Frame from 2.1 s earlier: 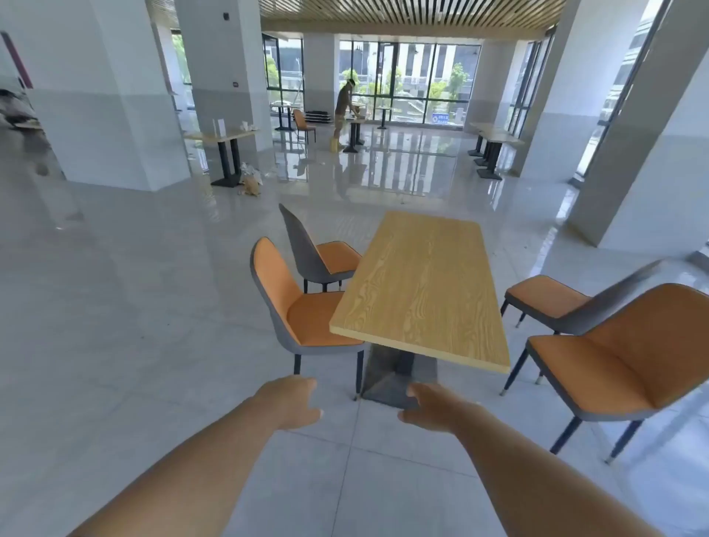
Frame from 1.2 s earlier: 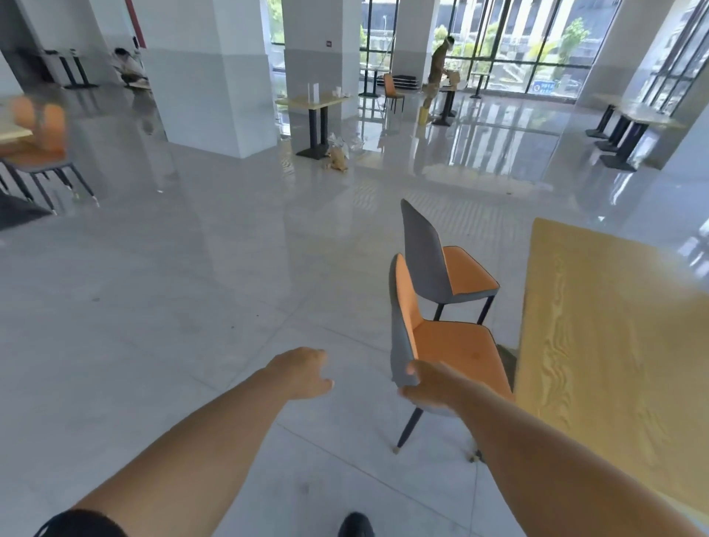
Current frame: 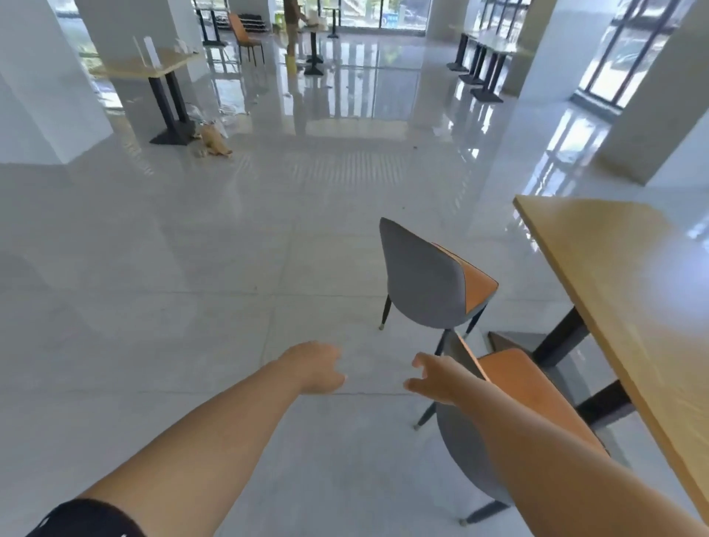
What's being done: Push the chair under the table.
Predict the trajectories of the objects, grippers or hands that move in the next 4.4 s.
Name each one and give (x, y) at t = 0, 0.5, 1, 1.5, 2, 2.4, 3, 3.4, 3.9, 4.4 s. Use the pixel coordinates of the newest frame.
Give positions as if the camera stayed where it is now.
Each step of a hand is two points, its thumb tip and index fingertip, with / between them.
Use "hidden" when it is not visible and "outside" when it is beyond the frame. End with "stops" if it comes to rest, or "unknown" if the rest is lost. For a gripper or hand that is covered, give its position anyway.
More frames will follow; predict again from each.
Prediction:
left hand: (344, 375)/(337, 351) (405, 320)/(401, 307) (441, 319)/(447, 315) (454, 342)/(456, 338) (474, 382)/(473, 365) (475, 380)/(473, 367) (459, 351)/(463, 344) (445, 321)/(455, 325) (436, 311)/(452, 310) (442, 310)/(454, 316)
right hand: (406, 381)/(416, 365) (445, 344)/(454, 342) (479, 353)/(495, 360) (488, 397)/(521, 412) (497, 416)/(528, 440) (499, 415)/(522, 442) (475, 384)/(496, 409) (454, 354)/(474, 386) (443, 344)/(469, 370) (446, 340)/(468, 372)

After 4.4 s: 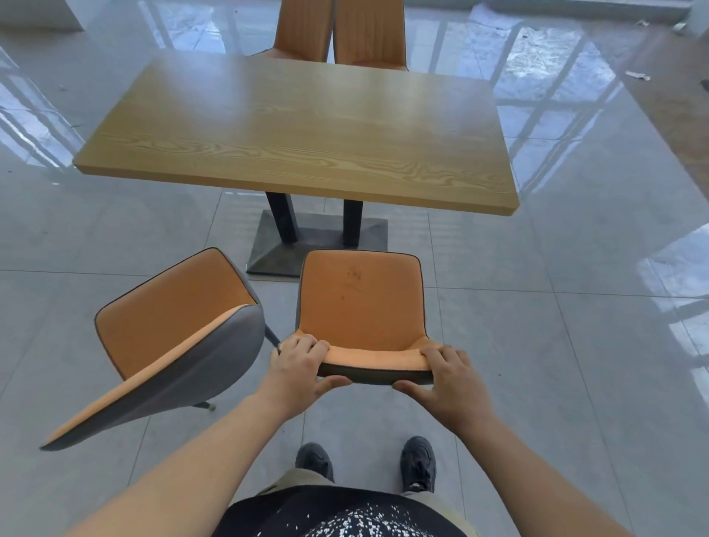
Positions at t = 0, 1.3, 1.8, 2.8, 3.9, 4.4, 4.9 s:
orange and grey chair: (177, 341) (177, 341) (177, 341) (177, 341) (195, 333) (195, 324) (207, 302)
left hand: (347, 374)/(328, 347) (330, 309)/(324, 291) (326, 316)/(320, 292) (122, 407)/(102, 399) (117, 405)/(125, 383) (124, 383)/(128, 378) (146, 339)/(143, 342)
right hand: (397, 381)/(419, 356) (376, 319)/(402, 309) (379, 329)/(400, 320) (173, 377)/(187, 339) (120, 386)/(184, 329) (134, 369)/(185, 332) (152, 324)/(203, 298)

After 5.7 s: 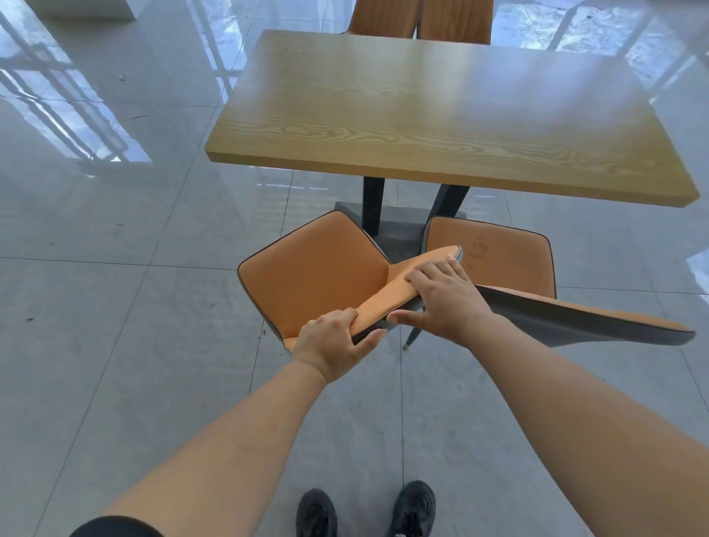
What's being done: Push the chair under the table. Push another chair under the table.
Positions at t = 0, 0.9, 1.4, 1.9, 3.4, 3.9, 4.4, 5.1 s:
orange and grey chair: (338, 288) (417, 134) stops
left hand: (383, 328)/(360, 325) (93, 323)/(100, 322) outside (17, 133)/(19, 130) outside outside outside outside
right hand: (391, 314)/(404, 276) (186, 278)/(196, 265) (63, 226)/(88, 211) (84, 127)/(107, 122) outside outside outside outside

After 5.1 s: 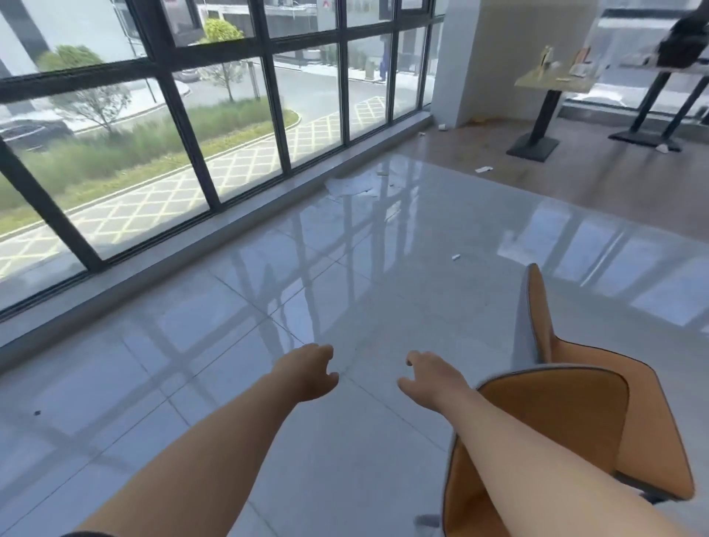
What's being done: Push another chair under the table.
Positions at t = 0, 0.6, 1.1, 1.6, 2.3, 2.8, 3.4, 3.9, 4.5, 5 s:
orange and grey chair: (631, 393) (631, 393) (631, 393) (575, 372) (568, 381) (604, 394) (682, 430) outside outside outside
left hand: (336, 371)/(327, 358) (438, 279)/(437, 274) (487, 255)/(491, 253) (529, 271)/(536, 271) (538, 283)/(540, 293) (574, 296)/(575, 305) (664, 328)/(661, 335) outside/(707, 356) outside/(707, 350) (661, 349)/(673, 361)
right hand: (399, 377)/(409, 362) (471, 297)/(480, 305) (517, 285)/(523, 294) (548, 299)/(544, 311) (544, 304)/(538, 325) (589, 324)/(579, 343) (689, 359)/(672, 377) outside outside (638, 388)/(620, 393)

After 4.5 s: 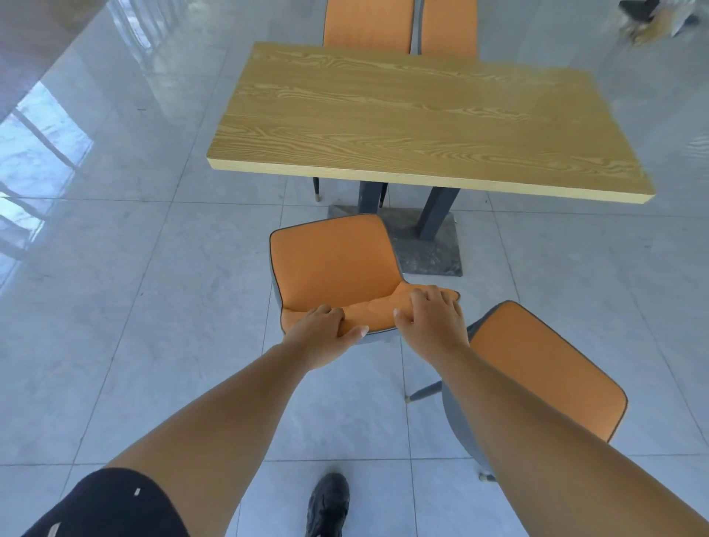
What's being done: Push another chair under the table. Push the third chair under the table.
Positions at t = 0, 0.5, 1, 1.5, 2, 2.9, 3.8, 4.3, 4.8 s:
orange and grey chair: (537, 382) (537, 382) (533, 408) (527, 409) (532, 356) (516, 295) stops
left hand: (364, 326)/(342, 330) (446, 400)/(432, 378) (574, 525)/(538, 464) outside/(542, 458) (608, 448)/(560, 388) (577, 310)/(531, 294) (577, 383)/(555, 338) (590, 416)/(558, 368) (450, 385)/(426, 345)
right hand: (400, 308)/(412, 305) (544, 425)/(558, 441) outside outside (630, 459)/(629, 458) (588, 334)/(598, 354) (616, 380)/(620, 338) (634, 420)/(621, 354) (503, 401)/(500, 352)

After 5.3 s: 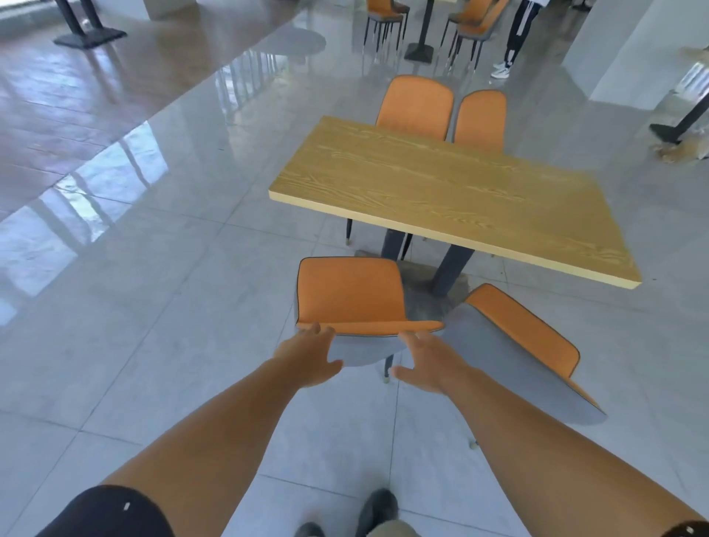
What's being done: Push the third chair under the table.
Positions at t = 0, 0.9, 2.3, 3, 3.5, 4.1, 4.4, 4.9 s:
orange and grey chair: (354, 310) (356, 313) (360, 329) (364, 304) stops
left hand: (342, 359)/(331, 336) (364, 347)/(344, 328) (343, 359)/(324, 345) (349, 322)/(334, 310) (351, 321)/(337, 310) (415, 339)/(417, 321) (481, 340)/(478, 326) (513, 342)/(502, 324)
right hand: (390, 368)/(400, 338) (391, 347)/(403, 330) (376, 362)/(395, 353) (378, 320)/(396, 318) (378, 325)/(398, 315) (463, 343)/(484, 334) (526, 359)/(548, 355) (540, 363)/(554, 375)

